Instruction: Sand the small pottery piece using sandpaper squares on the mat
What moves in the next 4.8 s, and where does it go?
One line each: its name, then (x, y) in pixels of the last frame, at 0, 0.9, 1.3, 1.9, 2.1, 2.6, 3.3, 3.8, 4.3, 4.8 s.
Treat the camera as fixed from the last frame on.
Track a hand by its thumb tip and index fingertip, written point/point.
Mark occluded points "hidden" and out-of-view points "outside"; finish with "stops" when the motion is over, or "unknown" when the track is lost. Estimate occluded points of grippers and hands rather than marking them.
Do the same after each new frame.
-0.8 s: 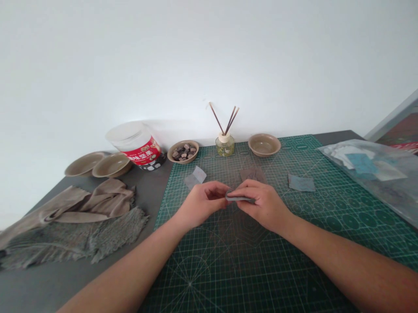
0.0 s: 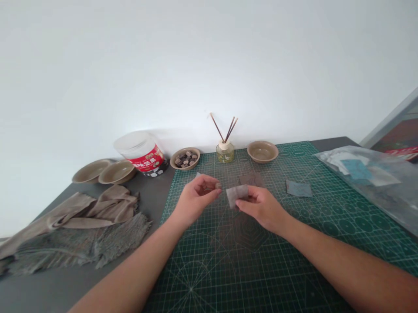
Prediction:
pale-backed sandpaper square: (237, 195) (228, 215) stops
brown-stained sandpaper square: (249, 179) (249, 179) (250, 179) (240, 176) (231, 183) (236, 183) stops
grey sandpaper square: (197, 184) (197, 184) (197, 179) (204, 184) (204, 187) (204, 180) stops
blue-grey sandpaper square: (298, 188) (298, 188) (298, 188) (298, 188) (298, 188) (298, 188) (280, 185) (243, 194) (240, 194) (226, 181)
left hand: (221, 191)/(218, 185) (212, 189)/(203, 188) (200, 186)/(194, 183) (198, 183)/(194, 183) (199, 186)/(197, 186) (177, 191)/(173, 198) (198, 190)/(189, 198) (234, 193)/(214, 192) (229, 193)/(210, 194) (222, 187)/(203, 190)
right hand: (236, 205)/(232, 201) (243, 192)/(247, 175) (252, 182)/(253, 185) (252, 179)/(248, 174) (247, 187)/(240, 184) (285, 193)/(287, 176) (277, 184)/(274, 180) (240, 193)/(240, 191) (243, 194)/(242, 196) (237, 220)/(240, 213)

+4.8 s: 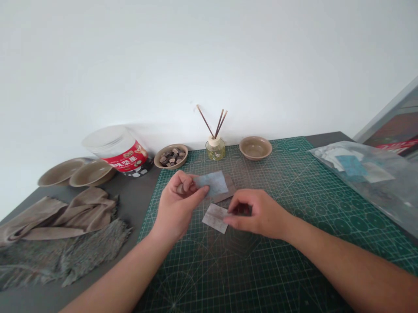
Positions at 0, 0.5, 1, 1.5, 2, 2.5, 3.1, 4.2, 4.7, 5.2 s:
small pottery piece: hidden hidden hidden (196, 199) (225, 198) (233, 197) hidden (225, 201) (224, 197) (222, 195)
pale-backed sandpaper square: (216, 217) (203, 201) (196, 188) stops
blue-grey sandpaper square: (212, 183) (184, 166) (218, 199) (241, 196) (248, 195) (249, 195) (236, 213) (228, 202) (231, 201) (232, 206)
left hand: (209, 189)/(186, 193) (184, 174)/(162, 182) (210, 214)/(205, 232) (202, 201)/(201, 206) (226, 200)/(227, 196) (236, 201)/(234, 196) (232, 210)/(232, 207) (228, 207)/(224, 207) (228, 201)/(222, 204) (227, 200)/(220, 202)
right hand: (225, 226)/(229, 217) (208, 222)/(200, 208) (227, 197)/(221, 198) (244, 193)/(248, 193) (244, 194)/(248, 195) (246, 198)/(247, 199) (231, 209)/(237, 201) (233, 211)/(219, 197) (238, 209)/(222, 194) (240, 207)/(224, 189)

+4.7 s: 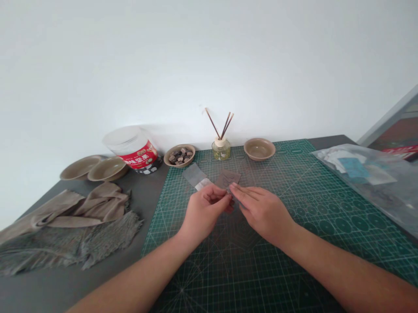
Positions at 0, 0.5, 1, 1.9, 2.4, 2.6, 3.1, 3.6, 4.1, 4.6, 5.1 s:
small pottery piece: (229, 192) (228, 190) (228, 192) (232, 192) (230, 196) stops
blue-grey sandpaper square: (236, 196) (237, 200) (236, 199) (245, 193) (251, 200) (249, 199) (243, 201) (246, 200) (244, 198) (241, 199) (243, 202)
left hand: (233, 196)/(227, 199) (232, 195)/(225, 197) (232, 196)/(227, 198) (233, 197)/(223, 198) (235, 198)/(221, 198) (237, 203)/(224, 197) (235, 204)/(232, 196) (239, 207)/(233, 199) (237, 207)/(233, 198) (236, 206)/(237, 199) (238, 211)/(238, 202)
right hand: (242, 204)/(227, 189) (244, 201)/(230, 185) (241, 203)/(229, 190) (243, 196)/(252, 196) (244, 190)/(248, 195) (241, 196)/(241, 190) (238, 210)/(236, 198) (241, 206)/(236, 199) (240, 204)/(231, 199) (240, 206)/(230, 201) (238, 210)/(229, 205)

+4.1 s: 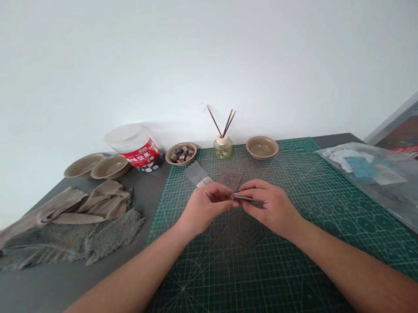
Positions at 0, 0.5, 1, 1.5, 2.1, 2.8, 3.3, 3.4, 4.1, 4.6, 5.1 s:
small pottery piece: (234, 199) (234, 200) (233, 197) (233, 194) (230, 190) (226, 185) (227, 187) (227, 187) (229, 189) (229, 195) (223, 186)
blue-grey sandpaper square: (246, 197) (244, 198) (245, 202) (249, 193) (234, 206) (244, 190) (235, 199) (233, 204) (245, 189) (237, 197) (244, 188)
left hand: (239, 206)/(236, 197) (239, 206)/(240, 198) (240, 211)/(241, 202) (237, 203)/(234, 195) (236, 202)/(231, 197) (230, 190)/(224, 184) (235, 201)/(232, 198) (234, 201)/(231, 198) (235, 195)/(228, 195) (236, 201)/(227, 203) (229, 192)/(223, 194)
right hand: (243, 203)/(234, 199) (242, 206)/(232, 200) (241, 210)/(232, 204) (245, 197)/(236, 191) (238, 209)/(227, 194) (243, 198)/(236, 197) (240, 202)/(228, 189) (240, 204)/(227, 190) (243, 192)/(235, 182) (242, 202)/(230, 185) (241, 192)/(235, 191)

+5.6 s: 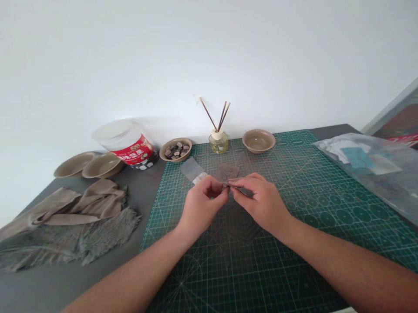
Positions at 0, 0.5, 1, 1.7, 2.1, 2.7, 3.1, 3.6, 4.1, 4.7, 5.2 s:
small pottery piece: (225, 185) (227, 185) (227, 184) (225, 188) (226, 186) (218, 186) (226, 196) (231, 199) (226, 196) (226, 198) (223, 191)
blue-grey sandpaper square: (236, 185) (235, 189) (238, 192) (231, 190) (235, 205) (235, 192) (249, 196) (240, 194) (235, 194) (236, 199) (246, 190)
left hand: (228, 190)/(222, 194) (229, 192)/(226, 195) (228, 190)/(222, 199) (227, 192)/(219, 200) (226, 190)/(220, 198) (220, 188)/(213, 191) (230, 200)/(221, 200) (235, 206)/(227, 200) (230, 203)/(229, 195) (230, 205)/(229, 190) (223, 194)/(223, 189)
right hand: (235, 190)/(228, 186) (237, 194)/(225, 183) (230, 190)/(224, 178) (236, 196)/(223, 186) (227, 195)/(220, 198) (237, 194)/(247, 192) (245, 196)/(246, 191) (238, 197)/(240, 197) (234, 202)/(229, 200) (235, 206)/(229, 206) (242, 195)/(239, 194)

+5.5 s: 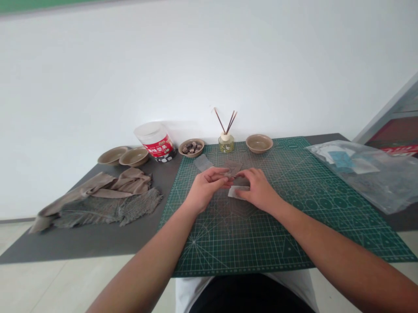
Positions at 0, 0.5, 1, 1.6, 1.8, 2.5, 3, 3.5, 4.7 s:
small pottery piece: (229, 176) (232, 181) (238, 188) (244, 185) (241, 180) (237, 188) (237, 188) (236, 187) (240, 188)
left hand: (228, 179)/(228, 173) (232, 187)/(230, 184) (221, 179)/(227, 182) (239, 199)/(243, 193) (239, 198)/(242, 195) (233, 195)/(238, 187) (233, 195)/(236, 190) stops
right hand: (236, 191)/(234, 179) (235, 186)/(233, 181) (240, 192)/(242, 187) (245, 196)/(247, 181) (243, 192)/(244, 178) (238, 192)/(237, 191) (238, 194)/(239, 193) (237, 193)/(241, 193) (242, 189)/(238, 187)

